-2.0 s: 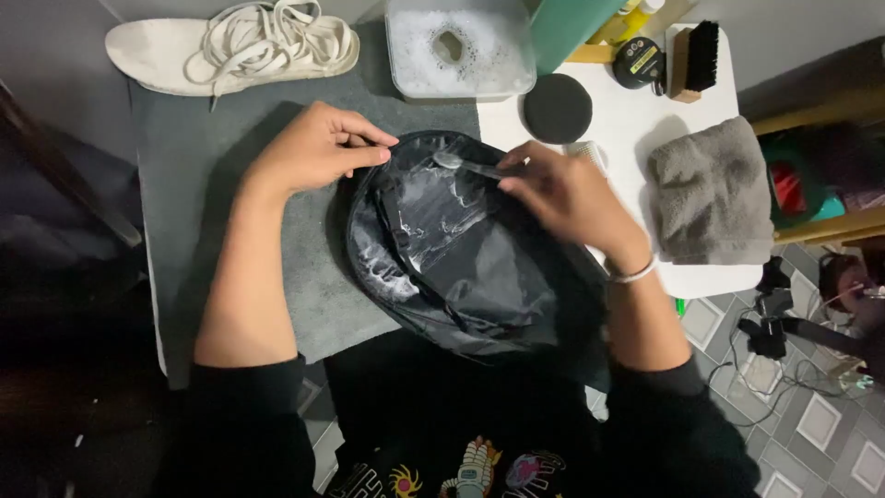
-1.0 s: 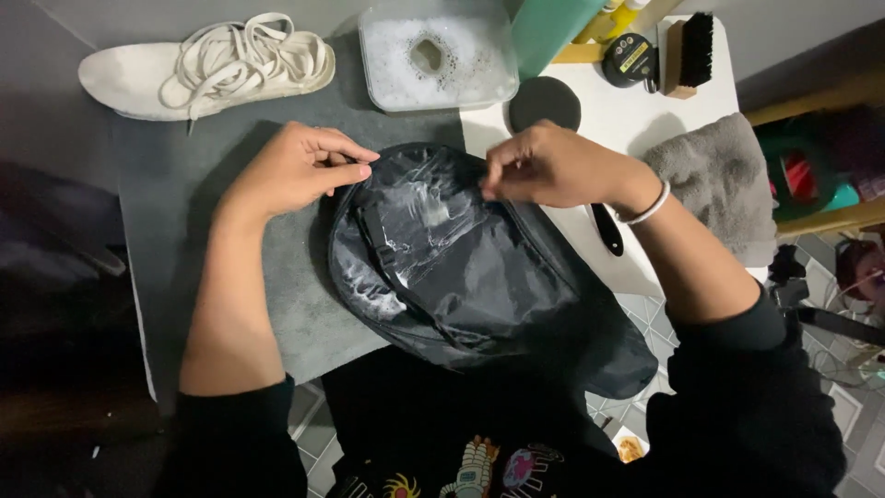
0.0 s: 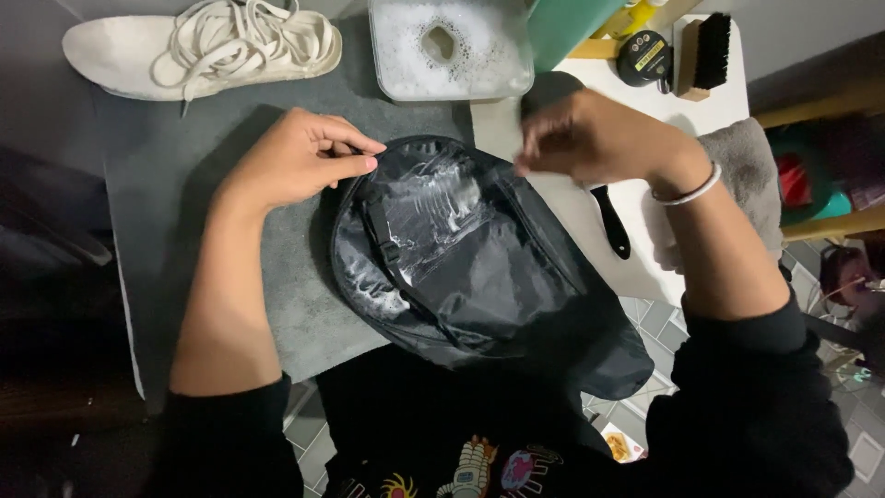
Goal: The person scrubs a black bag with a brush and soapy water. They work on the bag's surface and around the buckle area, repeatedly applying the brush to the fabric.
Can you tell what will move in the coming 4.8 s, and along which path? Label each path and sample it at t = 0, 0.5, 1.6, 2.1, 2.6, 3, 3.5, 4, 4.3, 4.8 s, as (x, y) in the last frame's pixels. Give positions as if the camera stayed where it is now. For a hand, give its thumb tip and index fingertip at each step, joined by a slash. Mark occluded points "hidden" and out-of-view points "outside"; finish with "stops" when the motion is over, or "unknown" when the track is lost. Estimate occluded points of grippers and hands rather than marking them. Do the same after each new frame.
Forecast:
clear toothbrush: (503, 177) (513, 172) (491, 131) (485, 171) (475, 153) (475, 176) (463, 164) (466, 192) (453, 194) (452, 183)
right hand: (520, 173)/(529, 176) (537, 166)/(537, 163) (506, 128)/(505, 124) (505, 162)/(503, 167) (484, 140)/(489, 146) (490, 169)/(492, 171) (471, 153)/(472, 154) (480, 190)/(477, 191) (466, 186)/(465, 190) (458, 176)/(456, 180)

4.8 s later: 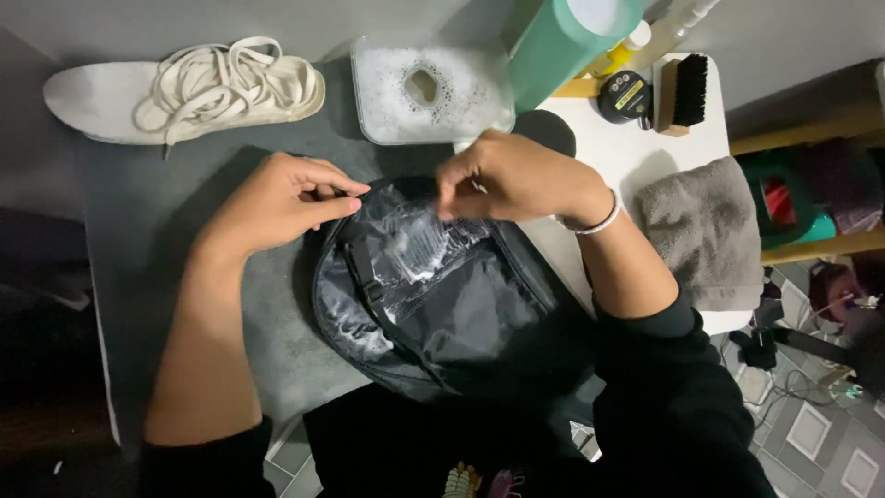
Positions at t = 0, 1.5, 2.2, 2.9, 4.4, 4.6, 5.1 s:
clear toothbrush: (434, 224) (408, 236) (435, 264) (442, 253) (466, 225) (468, 216) (485, 226)
right hand: (440, 217)/(438, 221) (420, 230)/(420, 237) (455, 258)/(450, 266) (457, 241)/(459, 243) (475, 215)/(477, 214) (481, 197)/(482, 209) (499, 214)/(503, 219)

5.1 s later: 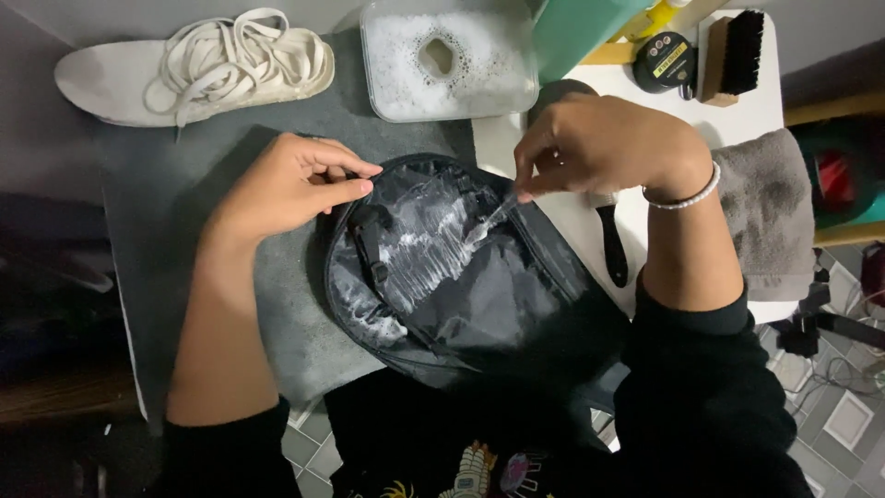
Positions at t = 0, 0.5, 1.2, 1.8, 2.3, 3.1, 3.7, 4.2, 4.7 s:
clear toothbrush: (502, 210) (513, 188) (493, 223) (502, 289) (452, 272) (394, 306) (389, 326) (416, 330) (424, 336)
black bag with buckle strap: (478, 284) (478, 285) (472, 283) (471, 298) (470, 302) (470, 300) stops
right hand: (517, 198)/(522, 203) (530, 172)/(530, 177) (519, 242)/(524, 242) (526, 321)/(522, 320) (467, 300)/(473, 302) (410, 330)/(416, 329) (405, 363)/(412, 359) (431, 364)/(436, 367) (441, 369)/(444, 368)

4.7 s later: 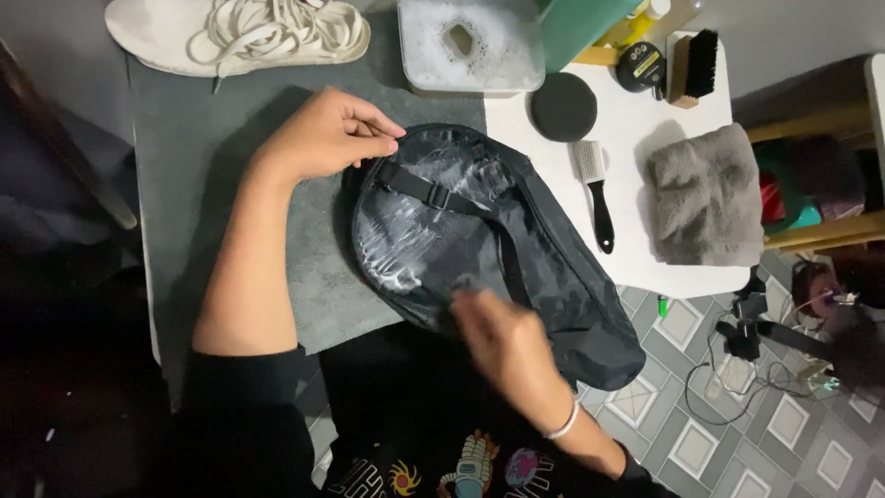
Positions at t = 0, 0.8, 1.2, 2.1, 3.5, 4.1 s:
clear toothbrush: (442, 284) (451, 281) (435, 304) (441, 296) (475, 256) (466, 244)
right hand: (458, 314)/(460, 312) (466, 311)/(472, 313) (450, 330)/(454, 328) (453, 324)/(468, 331) (487, 279)/(489, 279) (482, 271)/(485, 273)

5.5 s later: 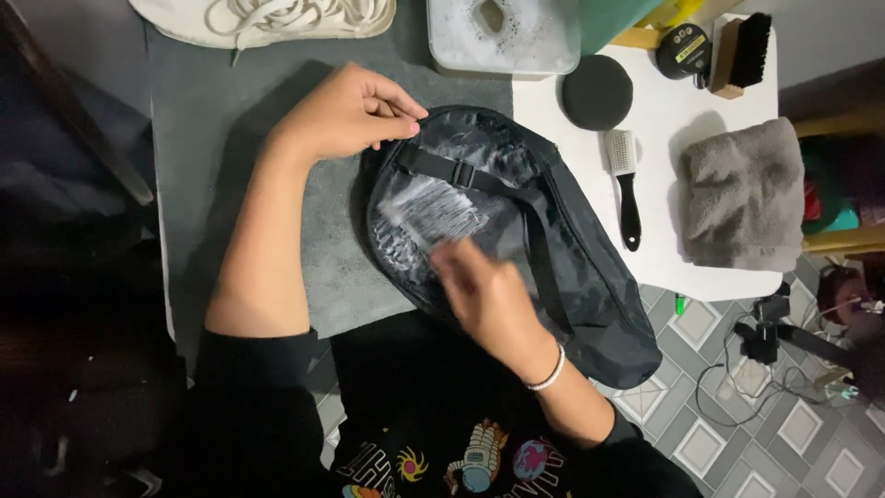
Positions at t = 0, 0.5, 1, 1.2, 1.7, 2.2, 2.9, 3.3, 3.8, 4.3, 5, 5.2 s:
clear toothbrush: (420, 241) (430, 248) (471, 210) (435, 251) (429, 271) (488, 231) (453, 276) (490, 253) (456, 283) (585, 239) (571, 261) (498, 249)
black bag with buckle strap: (506, 242) (506, 241) (506, 241) (507, 240) (507, 240) (506, 238) (509, 244) (512, 243) (515, 244) (532, 256) (550, 277) (547, 287)
left hand: (417, 129)/(426, 123) (418, 127)/(428, 122) (418, 127)/(427, 121) (417, 128)/(426, 121) (419, 127)/(427, 122) (419, 127)/(428, 120) (419, 128)/(428, 120) (415, 126)/(424, 117) (416, 127)/(423, 114) (481, 189)/(487, 173) (485, 317)/(493, 316) (476, 330)/(480, 315)
right hand: (437, 271)/(440, 265) (444, 269)/(447, 269) (482, 235)/(488, 241) (453, 282)/(451, 274) (444, 299)/(451, 301) (503, 259)/(507, 261) (471, 299)/(475, 298) (510, 281)/(505, 281) (478, 307)/(475, 304) (603, 275)/(603, 270) (583, 283)/(585, 272) (513, 272)/(516, 259)

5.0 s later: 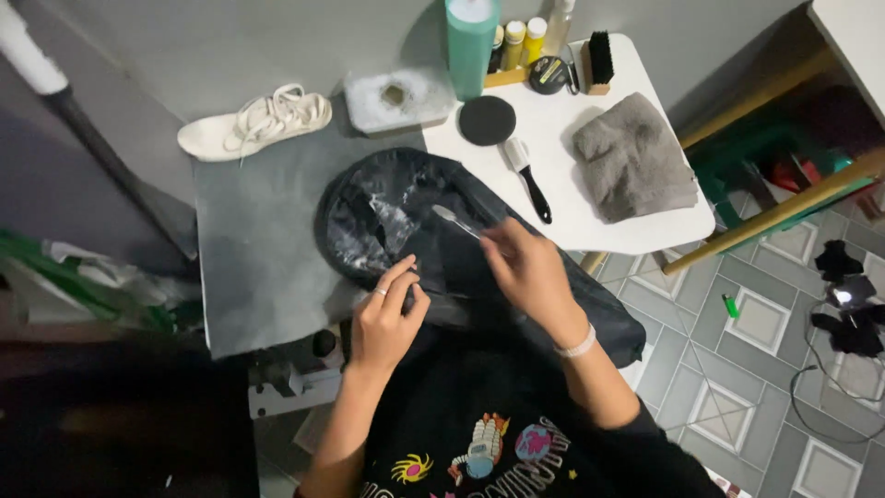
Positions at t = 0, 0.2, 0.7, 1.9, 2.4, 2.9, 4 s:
clear toothbrush: (469, 230) (426, 239) (428, 244) (411, 226) (411, 222) (416, 213) (425, 197)
left hand: (413, 284)/(417, 281) (413, 298)/(409, 284) (410, 316)/(410, 291) (403, 311)/(410, 288) (408, 302)/(411, 286) (407, 309)/(411, 286) (409, 312)/(411, 286)
right hand: (480, 243)/(486, 237) (441, 255)/(443, 246) (442, 255)/(446, 251) (422, 234)/(430, 235) (422, 227)/(430, 230) (430, 226)/(436, 227) (439, 210)/(440, 210)

